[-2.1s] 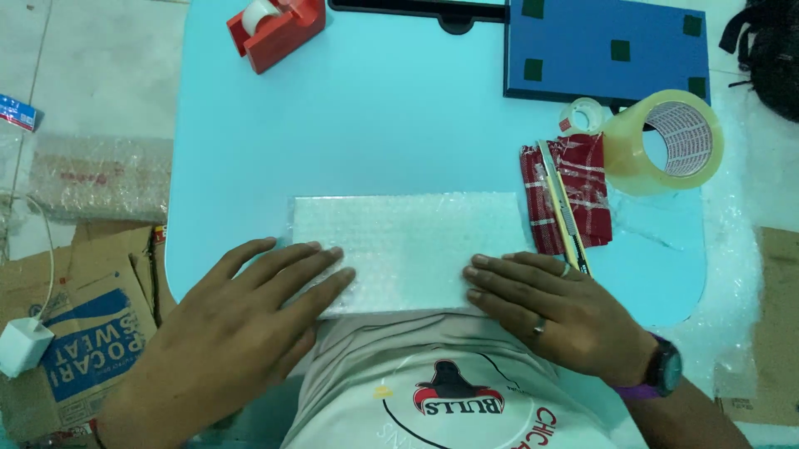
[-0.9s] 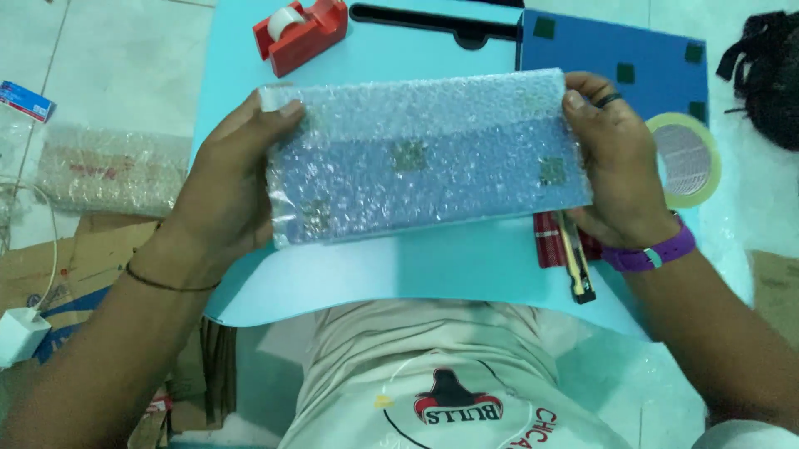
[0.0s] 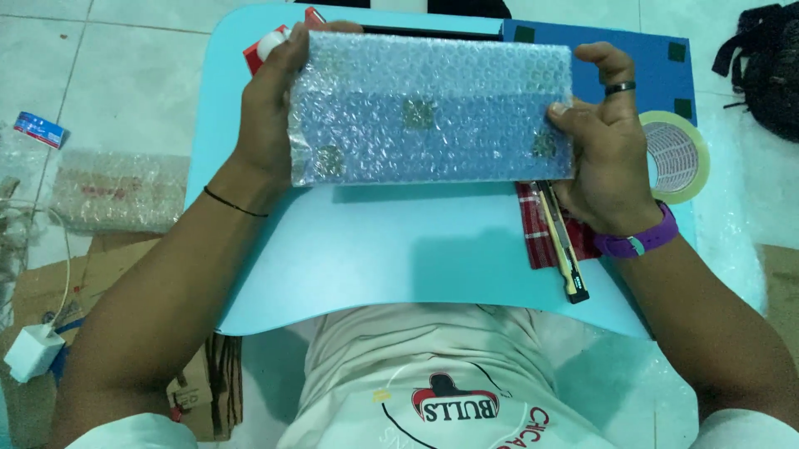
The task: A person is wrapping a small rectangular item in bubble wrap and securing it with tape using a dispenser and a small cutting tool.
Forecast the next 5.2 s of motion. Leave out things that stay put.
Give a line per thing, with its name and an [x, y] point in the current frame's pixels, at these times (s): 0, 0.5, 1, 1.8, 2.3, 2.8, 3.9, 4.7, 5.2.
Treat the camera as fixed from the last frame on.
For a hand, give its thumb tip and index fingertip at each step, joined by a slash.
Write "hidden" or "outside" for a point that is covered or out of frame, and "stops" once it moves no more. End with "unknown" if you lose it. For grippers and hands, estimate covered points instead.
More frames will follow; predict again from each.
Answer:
bubble-wrapped rectangular panel: [432, 110] [409, 127] [421, 90] [441, 147] [461, 164] [452, 149] [448, 162] [452, 138] [443, 149]
left hand: [295, 39]/[352, 34] [312, 69]/[325, 69] [364, 113]/[362, 78] [398, 116]/[431, 90] [419, 110]/[431, 102] [398, 88]/[421, 95] [427, 132]/[442, 118] [402, 119]/[380, 34] [383, 97]/[448, 117]
right hand: [553, 117]/[583, 51] [534, 134]/[529, 117] [543, 140]/[470, 138] [481, 184]/[463, 138] [485, 212]/[475, 211] [526, 140]/[494, 132] [558, 137]/[480, 131] [505, 160]/[504, 114] [486, 169]/[483, 118]

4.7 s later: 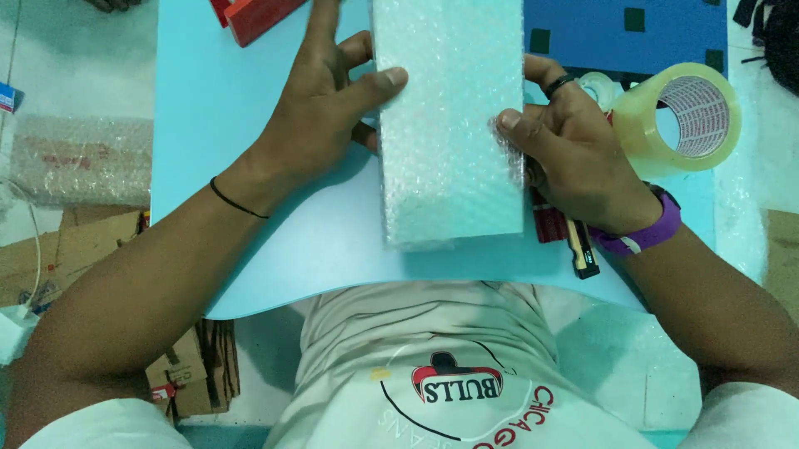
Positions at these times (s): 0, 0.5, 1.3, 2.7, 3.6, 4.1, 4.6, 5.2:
bubble-wrapped rectangular panel: [449, 100] [440, 113] [451, 110] [444, 80] [431, 86] [428, 96] [427, 98] [421, 189]
left hand: [394, 77]/outside [372, 49]/[446, 74] [416, 93]/[424, 62] outside/[300, 25] [308, 13]/[319, 36] [307, 23]/[320, 20] [310, 21]/[321, 22] [388, 159]/[408, 152]
right hand: [508, 126]/[508, 73] [487, 135]/[485, 79] [568, 105]/[514, 59] [622, 48]/[566, 56] [580, 61]/[560, 49] [575, 60]/[558, 57] [569, 66]/[547, 60] [530, 92]/[508, 91]

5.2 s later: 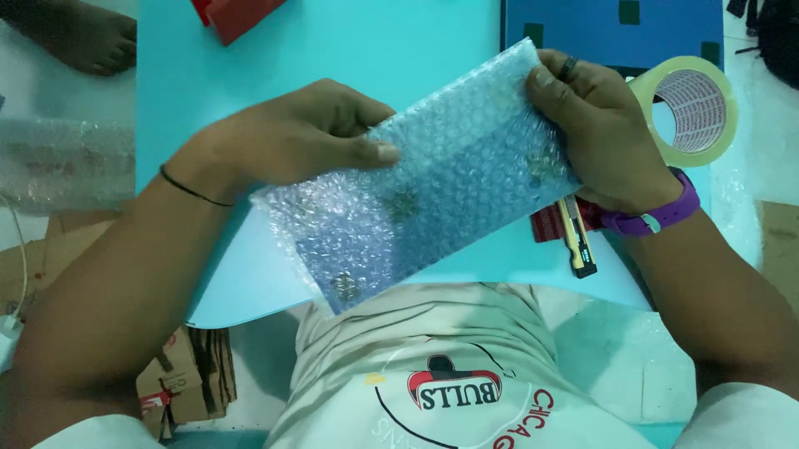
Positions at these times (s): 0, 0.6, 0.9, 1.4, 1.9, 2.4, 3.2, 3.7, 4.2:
bubble-wrapped rectangular panel: [422, 181] [452, 113] [451, 117] [465, 140] [476, 136] [421, 135] [394, 183] [390, 187] [387, 182]
left hand: [386, 150]/[408, 141] [406, 102]/[436, 58] [416, 115]/[433, 71] [434, 122]/[449, 29] [389, 50]/outside [294, 69]/[286, 27] [302, 177]/[267, 101] [392, 252]/[378, 154] [372, 253]/[356, 160]
right hand: [541, 76]/[517, 74] [540, 103]/[525, 45] [530, 106]/[520, 47] [528, 146]/[502, 71] [561, 142]/[548, 116] [570, 131]/[501, 92] [479, 158]/[475, 115] [430, 249]/[416, 149] [443, 249]/[422, 154]

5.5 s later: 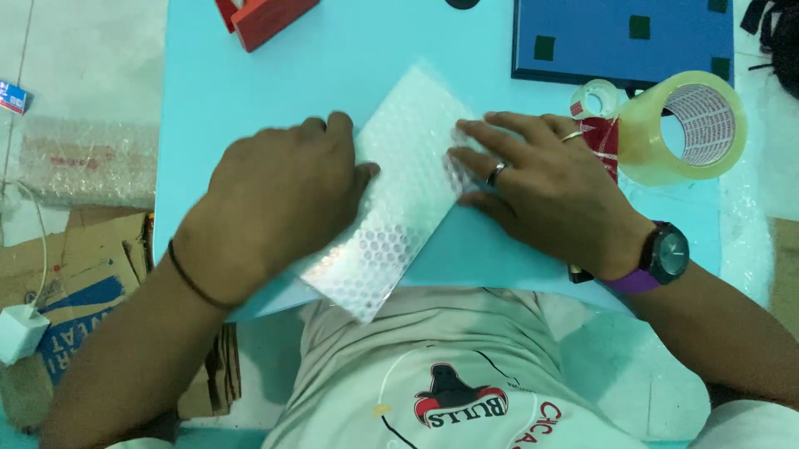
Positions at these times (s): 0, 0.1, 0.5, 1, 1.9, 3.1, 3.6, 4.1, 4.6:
bubble-wrapped rectangular panel: [393, 193] [391, 177] [399, 157] [460, 140] [469, 206] [396, 195] [381, 197] [385, 197] [396, 198]
left hand: [364, 164]/[327, 156] [366, 142]/[327, 142] [398, 107]/[409, 84] [402, 69]/[456, 67] [435, 78]/[445, 4] [338, 132]/[286, 134] [373, 223]/[350, 143] [332, 237]/[299, 153] [310, 301]/[302, 174]
right hand: [469, 192]/[458, 152] [474, 162]/[471, 135] [478, 143]/[480, 115] [493, 148]/[476, 109] [516, 186]/[484, 177] [488, 146]/[491, 123] [422, 233]/[415, 148] [441, 235]/[427, 152] [494, 229]/[472, 180]

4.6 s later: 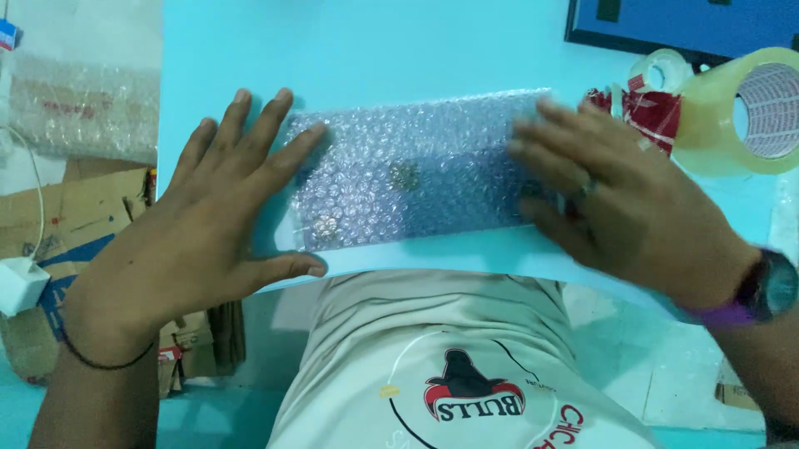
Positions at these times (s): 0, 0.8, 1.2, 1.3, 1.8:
bubble-wrapped rectangular panel: [422, 170] [445, 149] [450, 133] [450, 129] [451, 139]
yellow utility knife: [617, 106] [617, 106] [607, 175] [604, 173] [620, 165]
left hand: [317, 276]/[315, 133] [370, 289]/[394, 227] [426, 285]/[427, 211] [430, 273]/[427, 205] [456, 251]/[451, 172]
right hand: [528, 213]/[511, 156] [543, 108]/[520, 66] [590, 190]/[617, 143] [591, 187]/[613, 138] [616, 173]/[637, 124]

